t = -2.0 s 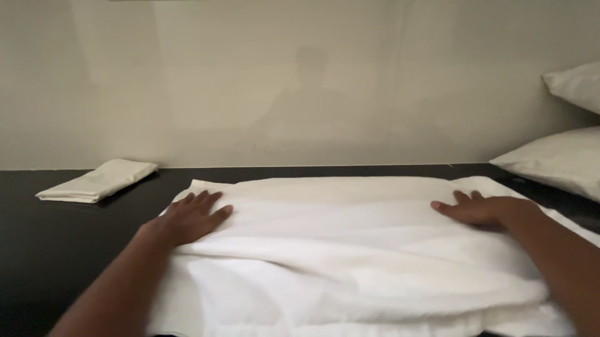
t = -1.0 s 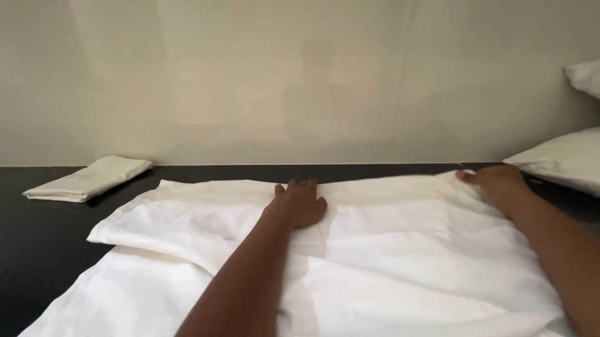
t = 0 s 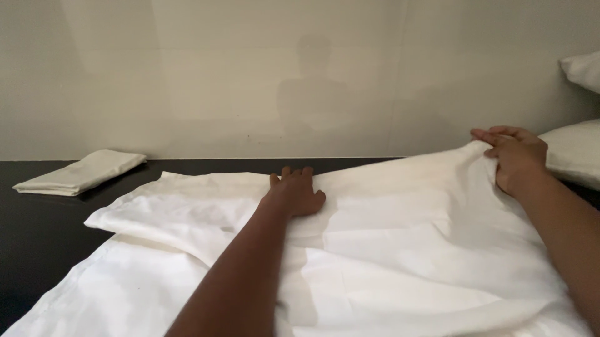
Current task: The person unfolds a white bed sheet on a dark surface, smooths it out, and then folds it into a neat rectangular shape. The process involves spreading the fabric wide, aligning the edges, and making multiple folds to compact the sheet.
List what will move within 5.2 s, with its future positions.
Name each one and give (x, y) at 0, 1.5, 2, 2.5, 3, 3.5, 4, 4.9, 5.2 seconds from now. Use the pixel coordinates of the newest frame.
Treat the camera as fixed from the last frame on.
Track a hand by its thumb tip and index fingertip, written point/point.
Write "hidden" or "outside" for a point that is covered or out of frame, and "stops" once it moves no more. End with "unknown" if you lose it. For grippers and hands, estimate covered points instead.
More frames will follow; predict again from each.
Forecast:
left hand: (318, 195)/(306, 173) (304, 184)/(314, 179) (300, 178)/(299, 177) (317, 193)/(311, 184) (303, 166)/(303, 164) (298, 180)/(297, 176) (309, 177)/(308, 178) (307, 181)/(302, 182) (301, 188)/(303, 179)
right hand: (490, 143)/(489, 130) (477, 161)/(468, 146) (450, 165)/(451, 167) (469, 151)/(460, 147) (456, 177)/(454, 174) (457, 175)/(473, 177) (474, 158)/(491, 163) (404, 165)/(397, 166) (372, 180)/(371, 179)

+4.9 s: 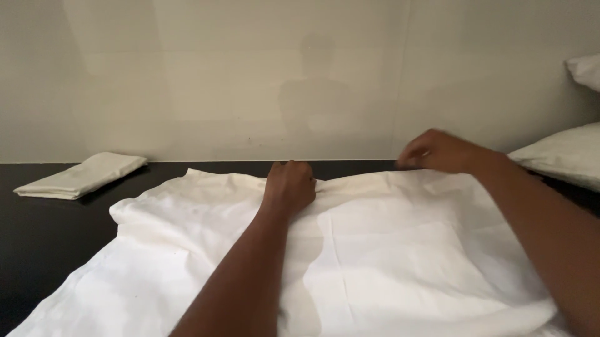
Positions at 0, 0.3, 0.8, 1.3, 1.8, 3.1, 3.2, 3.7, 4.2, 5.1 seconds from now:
left hand: (310, 181)/(305, 183) (304, 189)/(306, 179) (321, 164)/(322, 162) (335, 160)/(328, 156) (337, 181)/(334, 167) (326, 154)/(321, 155) (326, 155)/(318, 154) (327, 159)/(316, 155) (316, 159)/(305, 156) (301, 154)/(289, 157)
right hand: (410, 165)/(403, 166) (377, 180)/(375, 180) (360, 162)/(355, 158) (346, 171)/(346, 171) (343, 167)/(348, 176) (367, 177)/(376, 175) (369, 170)/(383, 170) (399, 183)/(398, 179) (429, 183)/(427, 180) (447, 168)/(457, 167)

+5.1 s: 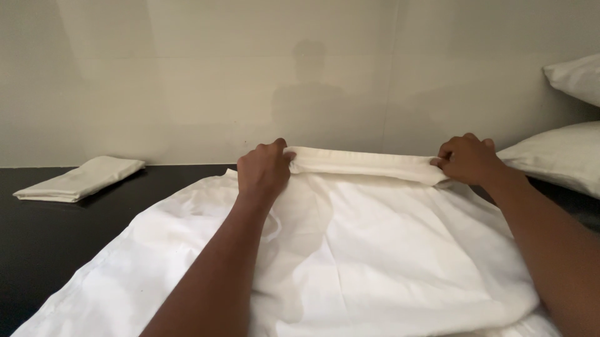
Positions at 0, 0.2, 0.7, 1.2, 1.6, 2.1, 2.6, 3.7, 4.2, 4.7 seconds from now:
left hand: (292, 154)/(280, 157) (289, 156)/(276, 161) (297, 155)/(289, 157) (350, 156)/(342, 154) (346, 170)/(340, 166) (340, 175)/(336, 169) (342, 173)/(334, 173) (329, 177)/(314, 177) (308, 179)/(297, 161) (306, 145)/(303, 150)
right hand: (433, 168)/(443, 166) (433, 160)/(455, 163) (454, 140)/(459, 143) (354, 180)/(357, 170) (354, 165)/(361, 177) (355, 165)/(364, 177) (357, 166)/(368, 176) (385, 160)/(396, 162) (391, 158)/(404, 156) (390, 153)/(403, 152)

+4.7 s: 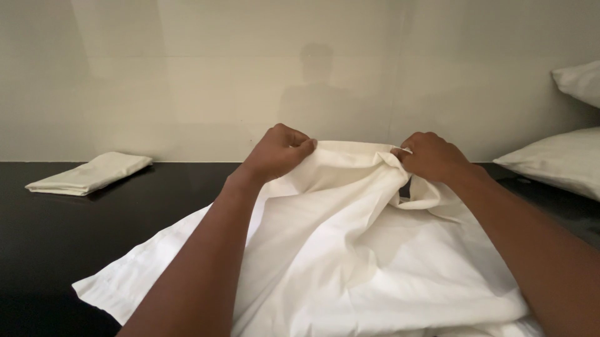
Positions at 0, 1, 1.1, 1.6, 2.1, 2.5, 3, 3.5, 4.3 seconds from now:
large white cloth sheet: (337, 248) (339, 249) (339, 249) (341, 243) (344, 248) (344, 247) (344, 243) (343, 242) (347, 235)
left hand: (313, 144)/(310, 148) (290, 186)/(298, 186) (298, 186)/(299, 183) (312, 141)/(310, 140) (289, 187)/(299, 190) (290, 187)/(298, 172) (301, 151)/(298, 146) (290, 156)/(271, 150) (263, 131)/(260, 145)
right hand: (394, 153)/(406, 152) (398, 150)/(411, 148) (398, 150)/(412, 149) (400, 154)/(410, 154) (402, 154)/(415, 152) (403, 152)/(414, 155) (406, 146)/(418, 156) (409, 140)/(420, 151) (417, 144)/(426, 148)

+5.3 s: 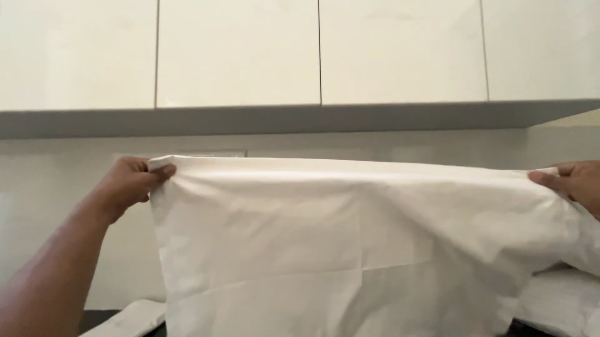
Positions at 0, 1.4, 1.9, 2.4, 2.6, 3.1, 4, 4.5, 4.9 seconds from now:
large white cloth sheet: (356, 267) (356, 228) (347, 239) (336, 234) (346, 247) (361, 262) (344, 299) outside outside
left hand: (177, 175)/(171, 188) (147, 122)/(149, 133) (146, 122)/(148, 133) (146, 122)/(149, 135) (130, 137)/(138, 153) (187, 190)/(196, 199) (169, 270)/(164, 286) outside outside
right hand: (530, 171)/(534, 183) (545, 109)/(544, 119) (553, 112)/(549, 120) (544, 101)/(537, 111) outside/(596, 108) (536, 182)/(532, 190) (563, 257)/(581, 275) outside outside

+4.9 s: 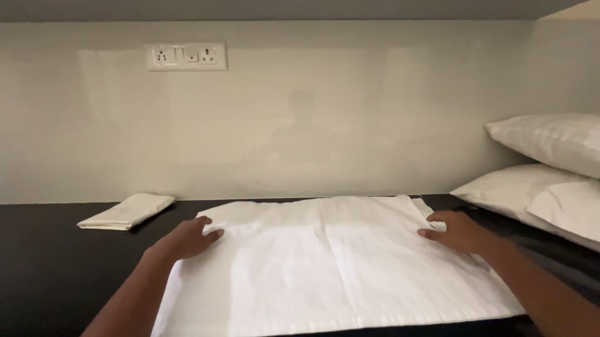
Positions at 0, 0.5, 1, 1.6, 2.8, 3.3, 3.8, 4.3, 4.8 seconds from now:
large white cloth sheet: (336, 257) (337, 263) (337, 266) (335, 268) (345, 273) stops
left hand: (220, 236)/(208, 226) (205, 245)/(192, 236) (204, 247)/(196, 236) (207, 247)/(199, 229) (215, 243)/(205, 227) (221, 244)/(206, 224) (227, 213)/(218, 219) (229, 222)/(217, 215) (218, 222)/(208, 220)
right hand: (419, 233)/(428, 221) (426, 240)/(445, 223) (429, 242)/(444, 228) (418, 233)/(444, 241) (426, 226)/(440, 215) (426, 229)/(440, 222) (415, 211)/(432, 207) stops

